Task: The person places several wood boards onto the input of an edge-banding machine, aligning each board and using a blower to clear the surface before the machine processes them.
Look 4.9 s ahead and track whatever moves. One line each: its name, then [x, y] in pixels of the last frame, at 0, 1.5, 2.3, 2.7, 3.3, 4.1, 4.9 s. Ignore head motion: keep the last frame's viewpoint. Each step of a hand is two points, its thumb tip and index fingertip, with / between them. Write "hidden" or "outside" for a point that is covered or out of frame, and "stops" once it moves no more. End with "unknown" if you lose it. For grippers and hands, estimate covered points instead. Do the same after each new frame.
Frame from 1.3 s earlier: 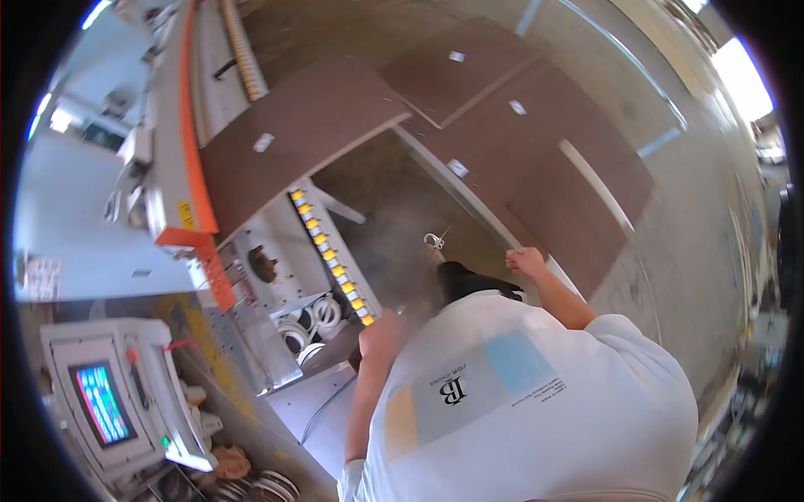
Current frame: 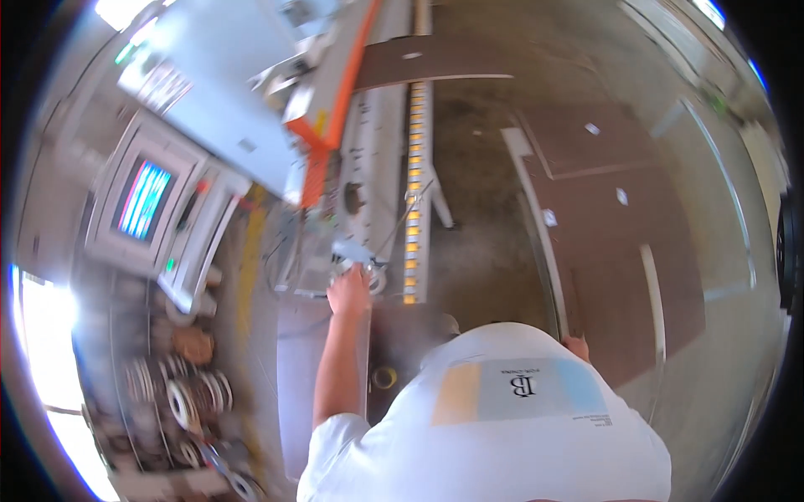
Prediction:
left hand: [368, 276]/[357, 274] [384, 264]/[375, 251] [420, 279]/[424, 273] [429, 280]/[431, 272] [427, 280]/[426, 280] stops
right hand: [560, 347]/[563, 347] [547, 315]/[547, 320] [552, 315]/[550, 316] [543, 321]/[545, 321] [546, 337]/[547, 331] [545, 331]/[546, 331] [551, 332]/[550, 337]

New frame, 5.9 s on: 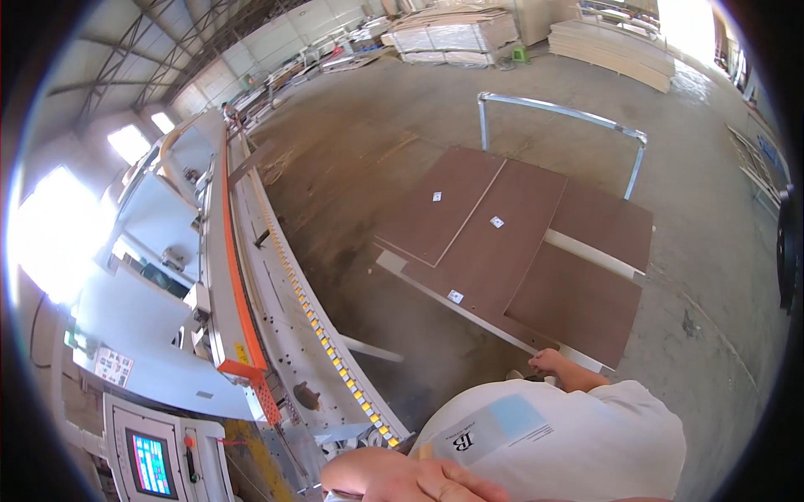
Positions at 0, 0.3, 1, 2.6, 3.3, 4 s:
left hand: outside outside outside [365, 410]/[359, 412] [399, 414]/[398, 413] [400, 413]/[400, 414]

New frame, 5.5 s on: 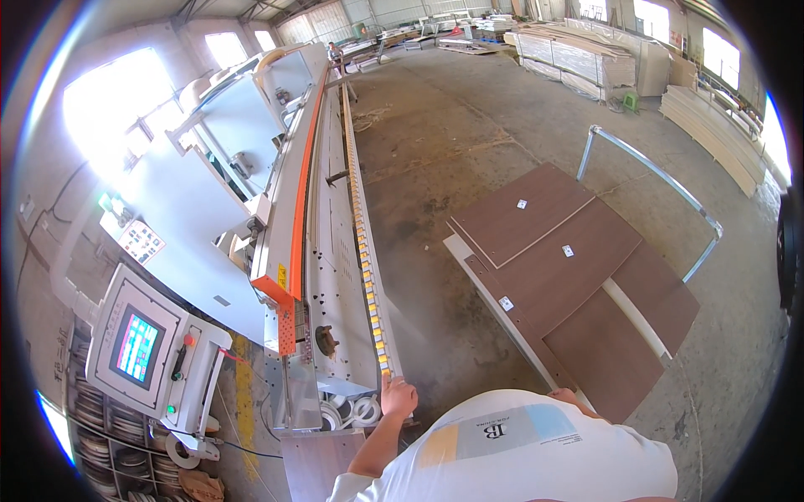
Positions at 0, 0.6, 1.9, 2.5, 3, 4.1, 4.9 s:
right hand: [545, 399]/[546, 400] [545, 404]/[543, 402] [545, 390]/[544, 391] [516, 295]/[511, 298] [518, 325]/[514, 327] [533, 366]/[533, 368] [537, 395]/[538, 395]

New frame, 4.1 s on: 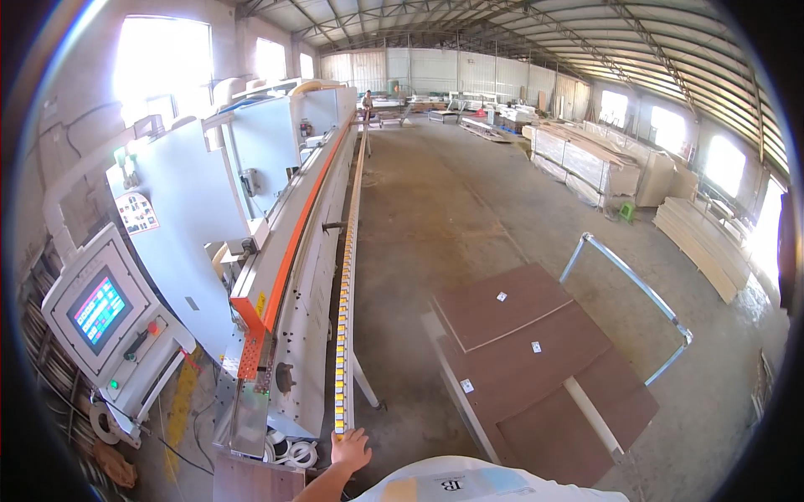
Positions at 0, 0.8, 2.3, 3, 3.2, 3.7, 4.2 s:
left hand: [371, 450]/[367, 440] [368, 454]/[363, 453] stops
right hand: [484, 446]/[483, 448] [482, 474]/[483, 474] [479, 435]/[479, 443] [485, 356]/[482, 354] [476, 381]/[475, 379] [457, 434]/[462, 434] outside/[508, 501]

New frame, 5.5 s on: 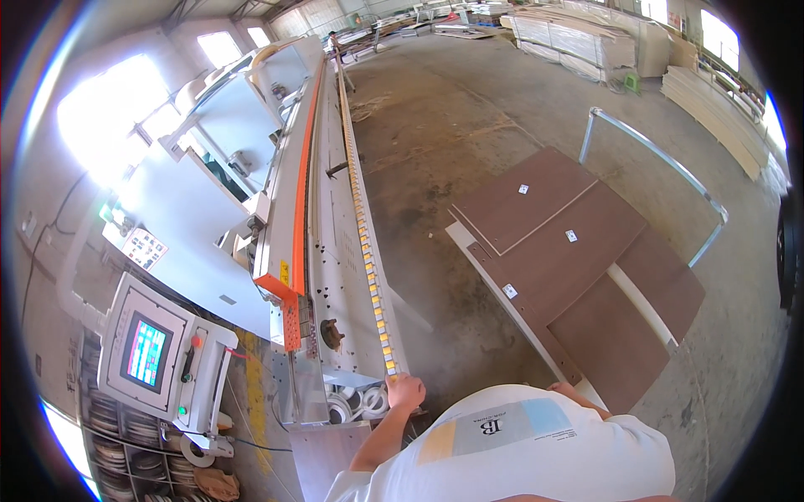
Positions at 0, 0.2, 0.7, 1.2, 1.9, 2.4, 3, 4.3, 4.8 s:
right hand: [543, 394]/[546, 393] [543, 395]/[546, 395] [568, 263]/[566, 270] [556, 213]/[546, 230] [553, 236]/[550, 243] [555, 226]/[551, 240] [508, 265]/[507, 262] [549, 398]/[547, 395] [547, 397]/[543, 395]

